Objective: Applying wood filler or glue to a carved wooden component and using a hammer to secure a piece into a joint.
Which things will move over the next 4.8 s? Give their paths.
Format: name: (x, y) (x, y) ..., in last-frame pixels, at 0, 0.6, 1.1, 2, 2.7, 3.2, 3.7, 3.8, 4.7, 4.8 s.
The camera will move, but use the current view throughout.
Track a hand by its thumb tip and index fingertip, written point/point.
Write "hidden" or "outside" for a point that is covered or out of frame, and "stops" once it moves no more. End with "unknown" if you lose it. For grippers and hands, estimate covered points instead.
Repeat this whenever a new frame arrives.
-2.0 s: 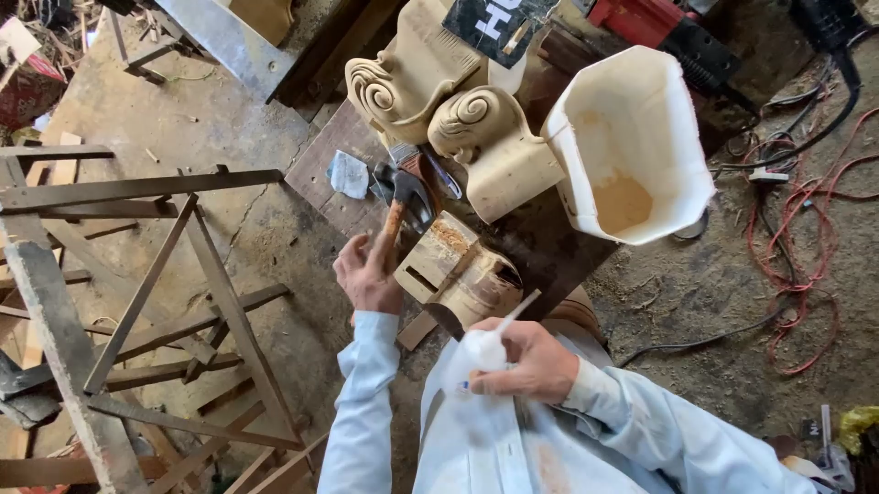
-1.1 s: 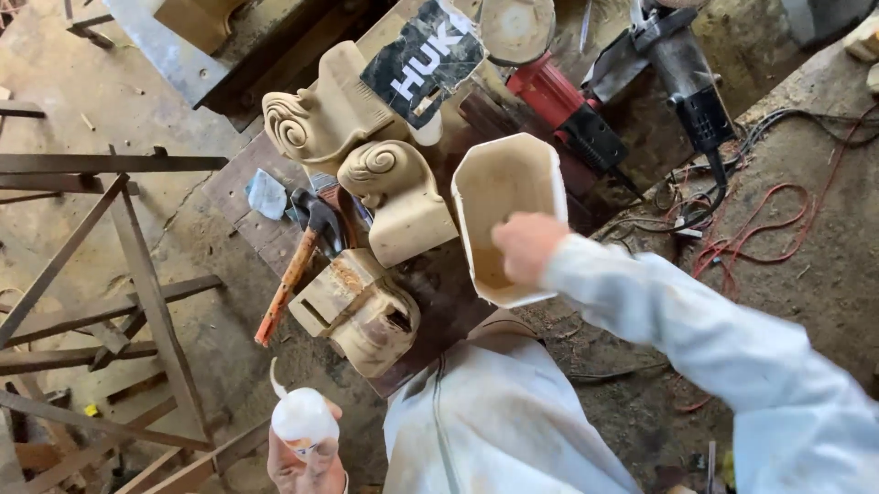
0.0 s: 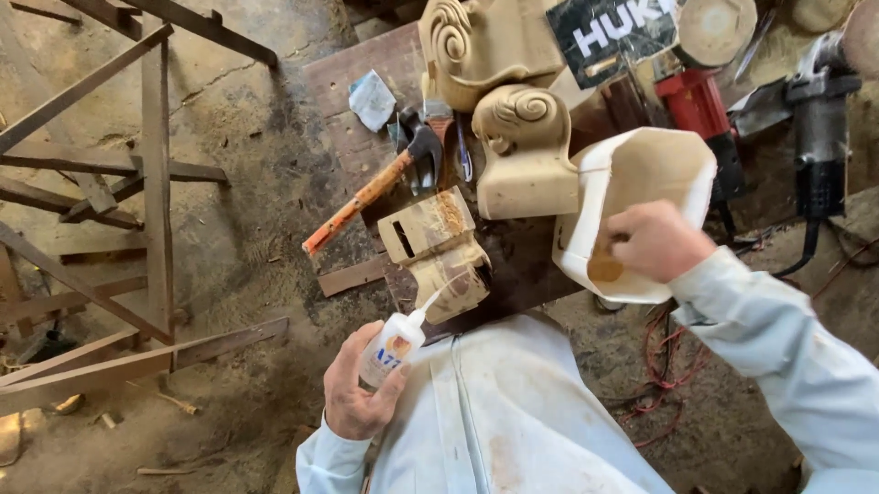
white super glue bottle: (391, 350) (422, 349) (425, 348) (383, 345) (370, 348) (376, 328) (368, 323) (365, 318) (356, 293) (350, 293)
left hand: (404, 366)/(379, 328) (439, 360)/(410, 319) (440, 359)/(413, 318) (393, 354)/(372, 320) (385, 364)/(362, 321) (378, 353)/(369, 299) (365, 350)/(362, 294) (361, 347)/(359, 293) (347, 313)/(357, 264) (344, 316)/(352, 265)
right hand: (618, 246)/(610, 253) (520, 274)/(524, 276) (496, 276)/(496, 276) (481, 280)/(483, 281) (496, 288)/(479, 268) (480, 277)/(481, 239) (476, 265)/(476, 239) (475, 266)/(477, 240) (474, 258)/(474, 236) (461, 285)/(492, 235)

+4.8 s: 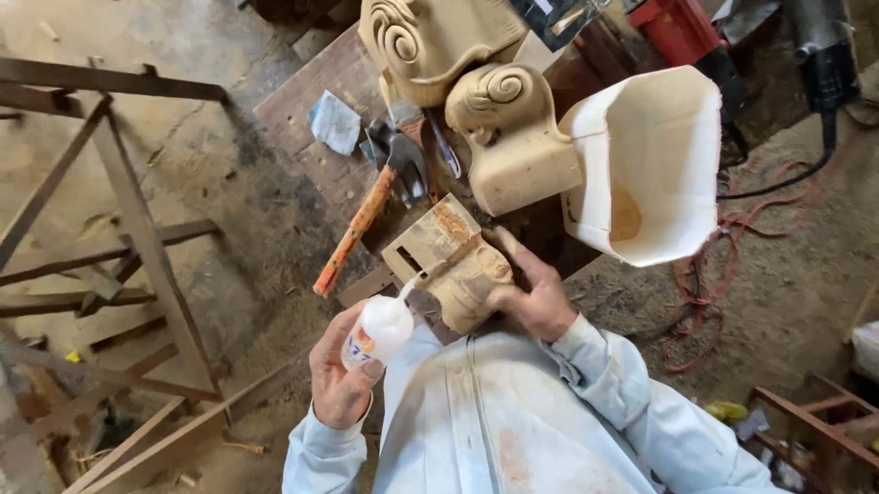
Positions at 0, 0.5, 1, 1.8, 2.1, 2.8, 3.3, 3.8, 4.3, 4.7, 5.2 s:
white super glue bottle: (376, 335) (391, 367) (403, 367) (394, 366) (388, 368) (378, 382) (368, 401) (356, 403) (362, 395) (381, 397) (378, 404)
left hand: (378, 362)/(369, 305) (395, 396)/(375, 337) (407, 400)/(382, 339) (397, 398)/(376, 336) (389, 401)/(368, 340) (380, 415)/(358, 351) (372, 435)/(347, 372) (358, 437)/(335, 375) (365, 429)/(342, 366) (384, 434)/(358, 370) (382, 438)/(355, 378)
right hand: (483, 290)/(499, 227) (485, 313)/(501, 241) (498, 283)/(493, 239) (487, 276)/(488, 235) (509, 279)/(496, 238) (593, 239)/(595, 229) (644, 197)/(643, 207) (497, 264)/(522, 268) (604, 225)/(600, 224) (620, 223)/(623, 232) (512, 272)/(539, 281)

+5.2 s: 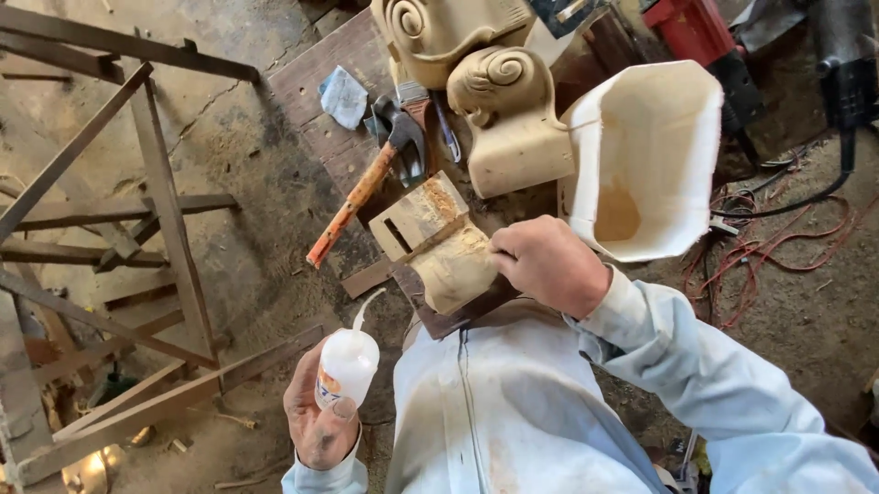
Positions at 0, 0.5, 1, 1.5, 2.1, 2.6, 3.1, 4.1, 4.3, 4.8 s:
right hand: (495, 257)/(521, 267) (637, 211)/(626, 192) (484, 250)/(479, 213) (492, 255)/(478, 216) (455, 239)/(467, 212) (466, 224)/(470, 209) (468, 218)/(471, 204) (478, 223)/(477, 206) (471, 233)/(476, 211) (480, 243)/(483, 217)

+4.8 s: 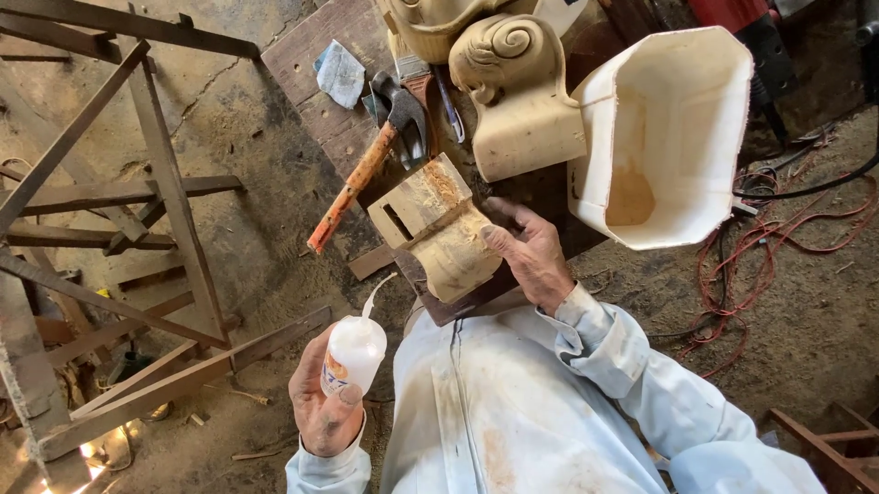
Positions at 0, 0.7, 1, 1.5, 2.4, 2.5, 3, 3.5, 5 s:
white super glue bottle: (353, 357) (358, 364) (362, 365) (364, 361) (346, 334) (345, 330) (336, 310) (330, 302) (341, 327)
left hand: (352, 391)/(336, 328) (359, 398)/(341, 334) (362, 399)/(343, 336) (365, 395)/(344, 333) (346, 367)/(328, 307) (344, 362)/(328, 303) (332, 340)/(323, 280) (326, 331)/(321, 273) (339, 360)/(325, 298)
right hand: (483, 230)/(487, 202) (487, 267)/(496, 206) (489, 263)/(496, 206) (484, 251)/(493, 202) (458, 231)/(476, 191) (460, 225)/(474, 191) (460, 217)/(475, 188) (460, 206)/(474, 186) (478, 287)/(480, 227)

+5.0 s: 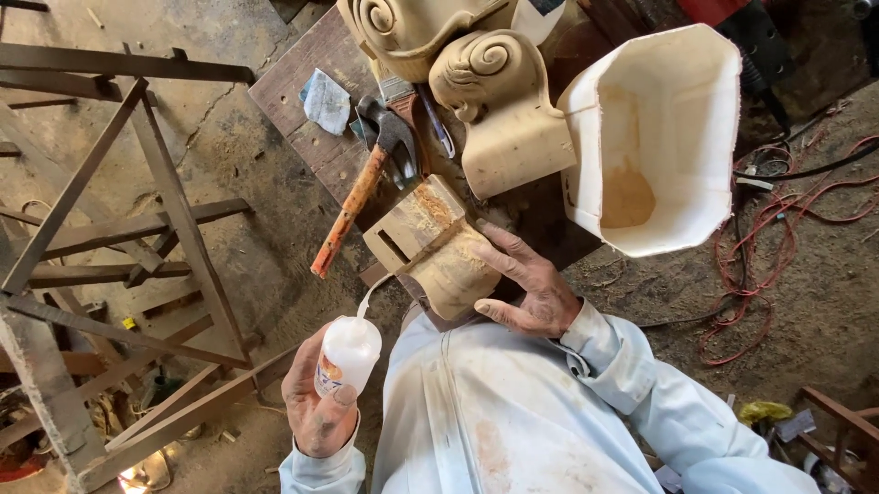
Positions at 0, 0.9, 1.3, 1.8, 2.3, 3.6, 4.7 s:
white super glue bottle: (347, 357) (377, 373) (420, 364) (431, 366) (436, 369) (445, 368) (455, 369)
left hand: (348, 391)/(330, 329) (395, 391)/(357, 349) (442, 371)/(398, 341) (449, 371)/(412, 342) (453, 373)/(417, 343) (454, 375)/(432, 343) (469, 376)/(444, 343)
right hand: (480, 305)/(477, 246) (504, 318)/(517, 268) (522, 292)/(530, 284) (531, 279)/(536, 278) stops

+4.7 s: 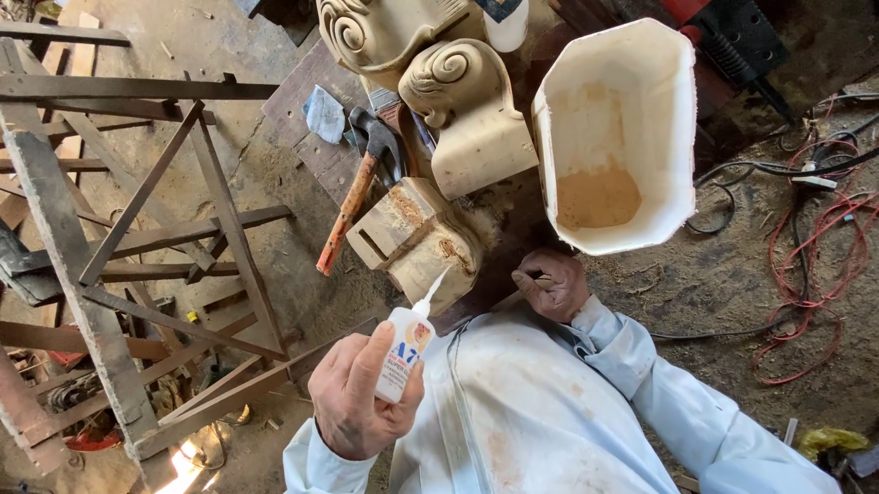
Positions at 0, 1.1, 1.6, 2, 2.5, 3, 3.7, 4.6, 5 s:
white super glue bottle: (401, 354) (394, 357) (412, 360) (411, 356) (397, 341) (397, 352) (394, 340) (376, 322) (385, 327)
left hand: (418, 362)/(387, 328) (408, 363)/(378, 332) (431, 370)/(400, 334) (429, 366)/(399, 332) (414, 350)/(381, 316) (413, 362)/(383, 327) (406, 348)/(376, 317) (391, 328)/(359, 299) (404, 334)/(367, 304)

